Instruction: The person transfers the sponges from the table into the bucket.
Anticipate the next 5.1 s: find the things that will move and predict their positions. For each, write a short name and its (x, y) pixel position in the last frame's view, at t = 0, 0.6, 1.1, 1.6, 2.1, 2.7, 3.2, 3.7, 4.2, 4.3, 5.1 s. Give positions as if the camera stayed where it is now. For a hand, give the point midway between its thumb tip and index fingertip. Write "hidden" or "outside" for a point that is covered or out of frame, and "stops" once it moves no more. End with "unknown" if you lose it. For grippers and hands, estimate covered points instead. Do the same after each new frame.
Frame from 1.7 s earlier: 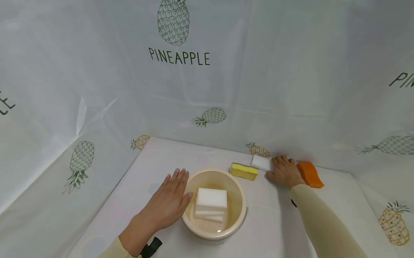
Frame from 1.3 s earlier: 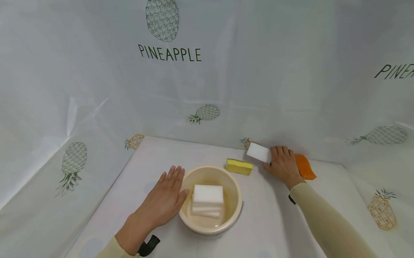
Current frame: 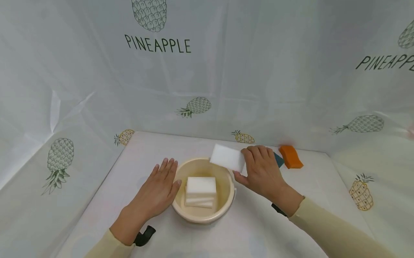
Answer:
white rectangular sponge: (228, 158) (200, 187) (199, 195) (201, 206) stops
teal scouring sponge: (278, 160) (278, 160) (278, 160) (278, 160) (278, 160) (278, 160) (278, 160) (270, 158) (272, 153) (272, 153) (257, 152)
right hand: (242, 163) (212, 190) (212, 195) (213, 194) (238, 163) (276, 154) (280, 159) (280, 164) (283, 160) (283, 160) (268, 158)

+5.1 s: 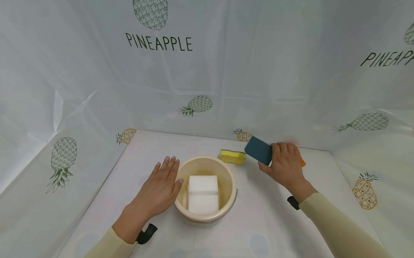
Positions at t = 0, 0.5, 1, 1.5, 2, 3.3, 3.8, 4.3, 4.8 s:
teal scouring sponge: (259, 150) (231, 158) (210, 183) (205, 191) (202, 201) stops
yellow sponge with gray pad: (232, 157) (232, 157) (232, 157) (232, 157) (232, 157) (232, 157) (233, 156) (239, 161) (239, 165)
right hand: (270, 157) (242, 167) (218, 189) (214, 196) (212, 197) (245, 157) (245, 160) (252, 164) (249, 167)

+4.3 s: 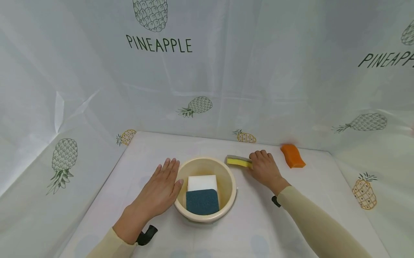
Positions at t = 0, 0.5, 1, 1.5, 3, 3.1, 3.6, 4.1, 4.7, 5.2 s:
yellow sponge with gray pad: (239, 161) (239, 166) (239, 165) (243, 161) (213, 161) (209, 165) (203, 175) (203, 180) stops
right hand: (252, 165) (249, 168) (247, 168) (254, 165) (224, 166) (220, 169) (213, 177) (213, 176) (253, 149) (290, 149)

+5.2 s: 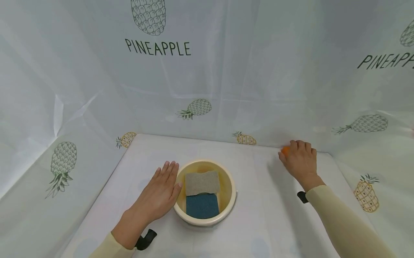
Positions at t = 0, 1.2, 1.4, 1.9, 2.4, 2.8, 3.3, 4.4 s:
orange sponge: (285, 151) (293, 156) (293, 156) (293, 155) (286, 155) (273, 156) (241, 159) (200, 204)
right hand: (290, 150) (301, 170) (301, 170) (301, 168) (296, 167) (285, 165) (255, 165) (217, 196)

